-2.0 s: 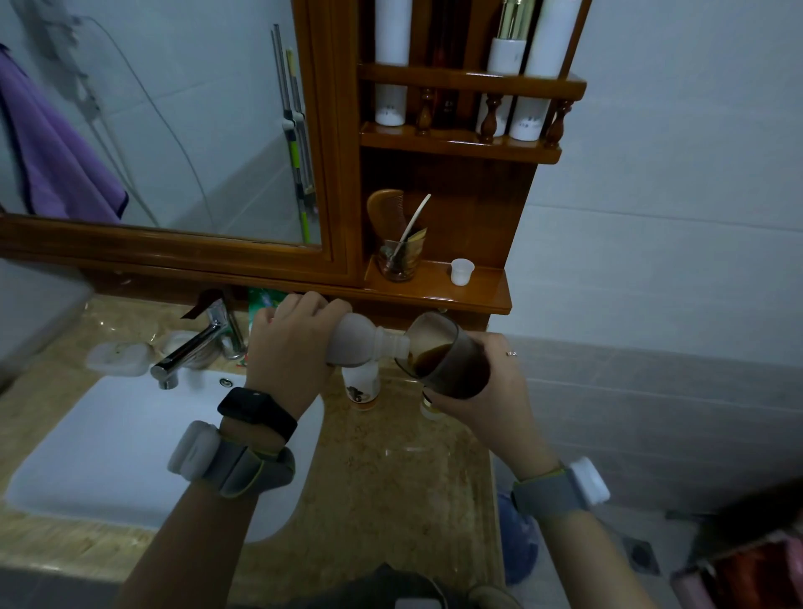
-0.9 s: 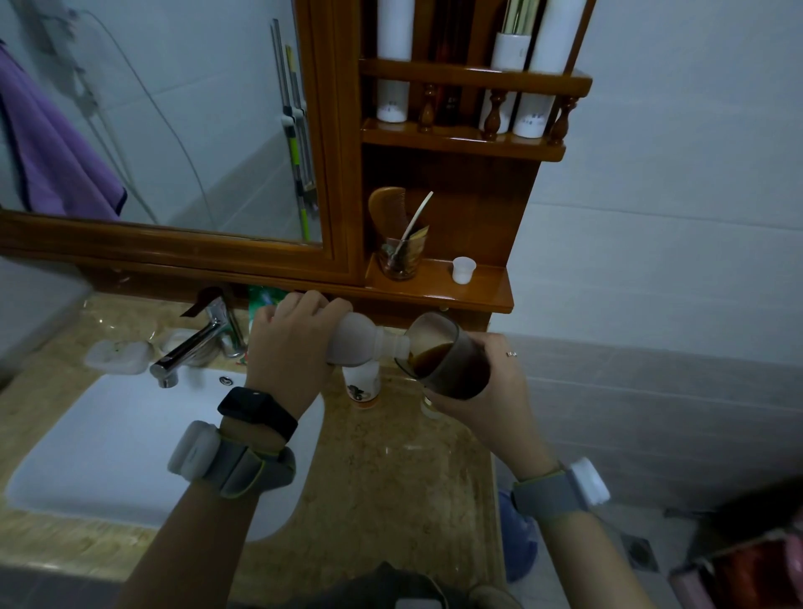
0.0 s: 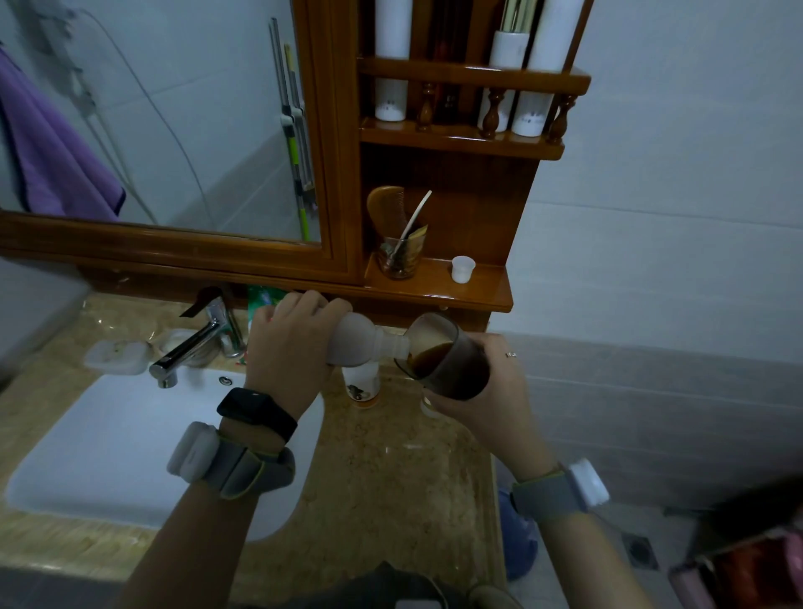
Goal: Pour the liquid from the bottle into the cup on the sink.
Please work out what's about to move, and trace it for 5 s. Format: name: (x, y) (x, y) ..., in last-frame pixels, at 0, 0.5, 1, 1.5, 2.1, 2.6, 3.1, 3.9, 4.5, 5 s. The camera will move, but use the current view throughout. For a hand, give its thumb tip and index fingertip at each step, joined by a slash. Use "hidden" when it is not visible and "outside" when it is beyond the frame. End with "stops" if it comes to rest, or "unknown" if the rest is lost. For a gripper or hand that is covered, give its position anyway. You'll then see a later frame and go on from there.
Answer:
left hand: (327, 352)/(340, 314) (324, 348)/(340, 313) (324, 342)/(339, 310) (322, 345)/(339, 311) (321, 343)/(339, 311) (323, 346)/(340, 311) (325, 344)/(339, 311) (329, 341)/(339, 310) (328, 343)/(340, 309) (343, 361)/(344, 323)

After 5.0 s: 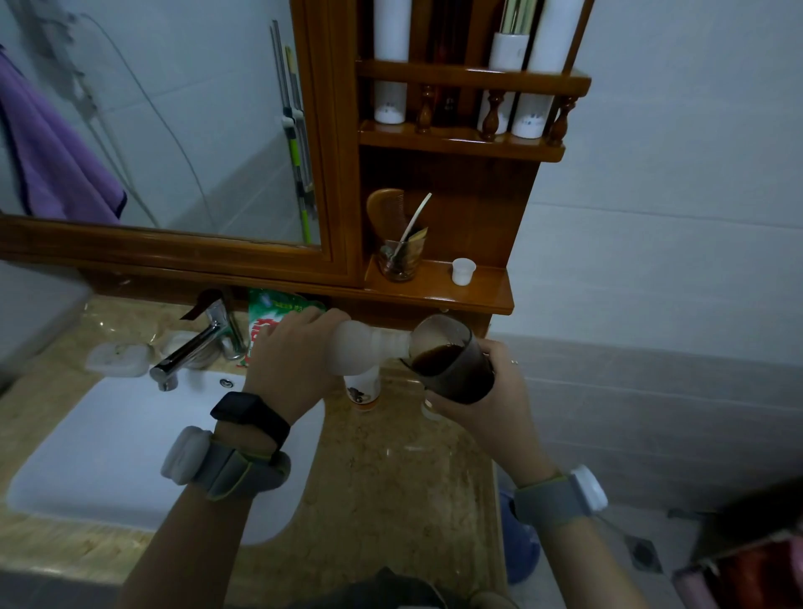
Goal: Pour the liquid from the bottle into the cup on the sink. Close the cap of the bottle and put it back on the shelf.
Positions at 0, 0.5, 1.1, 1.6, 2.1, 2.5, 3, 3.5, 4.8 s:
frosted plastic bottle: (348, 348) (344, 349) (354, 382) (356, 385) (357, 376) (353, 363) (365, 363) (369, 373) (363, 367)
smoky translucent cup: (450, 360) (461, 353) (423, 439) (422, 450) stops
small white bottle cap: (463, 271) (463, 271) (463, 271) (463, 271) (463, 271) (462, 269) (419, 324) (405, 334) (396, 316)
left hand: (343, 364)/(343, 326) (344, 367)/(342, 326) (380, 403)/(359, 370) (382, 405)/(362, 369) (382, 397)/(363, 361) (379, 381)/(359, 342) (391, 386)/(370, 348) (388, 399)/(378, 353) (384, 393)/(386, 366)
right hand: (425, 393)/(457, 349) (436, 382)/(468, 347) (408, 461)/(429, 428) (407, 472)/(427, 432) (449, 392)/(443, 375) (444, 276)/(474, 266) (415, 345)/(416, 320) (394, 350)/(374, 335) (398, 340)/(362, 329)

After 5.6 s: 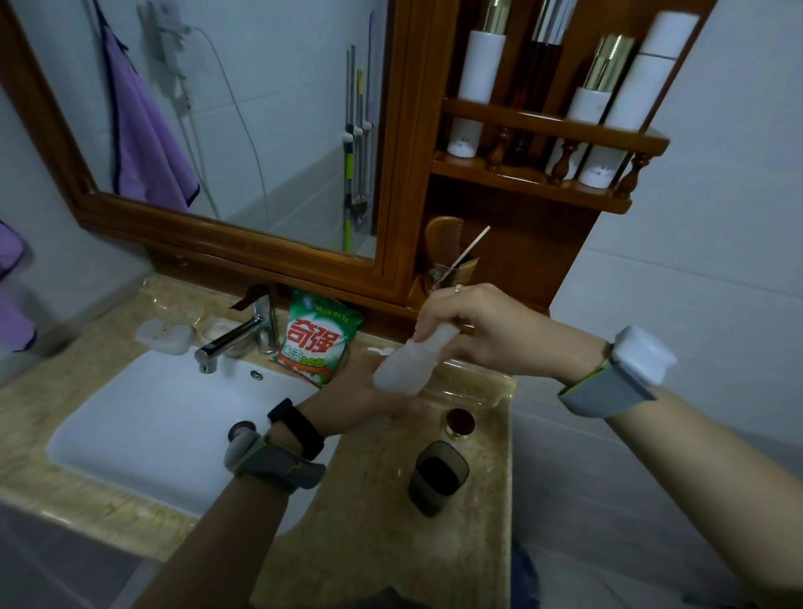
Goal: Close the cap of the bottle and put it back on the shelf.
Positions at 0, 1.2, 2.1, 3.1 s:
frosted plastic bottle: (400, 373) (399, 373) (405, 372) (521, 294)
small white bottle cap: (443, 335) (442, 339) (444, 336) (541, 253)
left hand: (418, 406)/(423, 374) (417, 404)/(413, 374) (424, 402)/(417, 360) (541, 315)/(519, 288)
right hand: (435, 356)/(416, 338) (432, 355)/(413, 336) (426, 346)/(420, 329) (518, 250)/(538, 262)

